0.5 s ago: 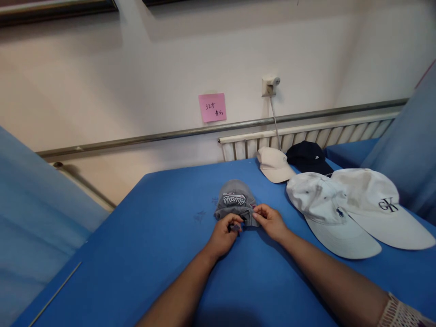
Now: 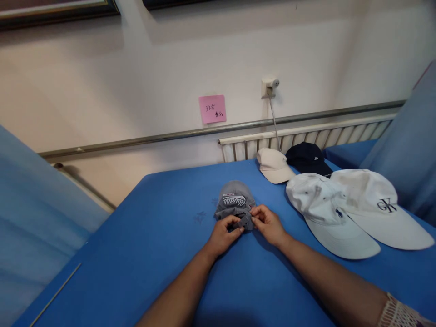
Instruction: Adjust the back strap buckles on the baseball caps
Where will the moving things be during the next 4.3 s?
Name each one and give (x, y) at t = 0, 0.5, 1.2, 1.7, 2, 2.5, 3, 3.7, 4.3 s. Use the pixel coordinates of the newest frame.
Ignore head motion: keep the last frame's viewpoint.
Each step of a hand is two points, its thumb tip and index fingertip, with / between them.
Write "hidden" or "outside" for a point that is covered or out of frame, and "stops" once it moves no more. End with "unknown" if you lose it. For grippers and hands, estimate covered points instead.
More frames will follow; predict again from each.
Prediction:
left hand: (245, 229)/(243, 226) (247, 232)/(243, 229) (245, 227)/(239, 224) (241, 224)/(239, 221) (239, 221)/(240, 220) (256, 247)/(257, 238) (258, 255)/(261, 247) (241, 219)/(239, 221) (243, 221)/(242, 227)
right hand: (252, 219)/(253, 217) (253, 225)/(248, 224) (242, 234)/(242, 231) (245, 229)/(241, 225) (248, 225)/(246, 220) (249, 221)/(249, 216) (249, 220)/(250, 215) (248, 221)/(250, 216) (247, 225)/(247, 219)

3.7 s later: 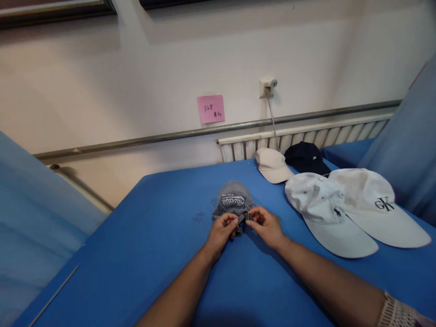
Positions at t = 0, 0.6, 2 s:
right hand: (247, 222)/(249, 216) (246, 225)/(246, 220) (245, 229)/(243, 223)

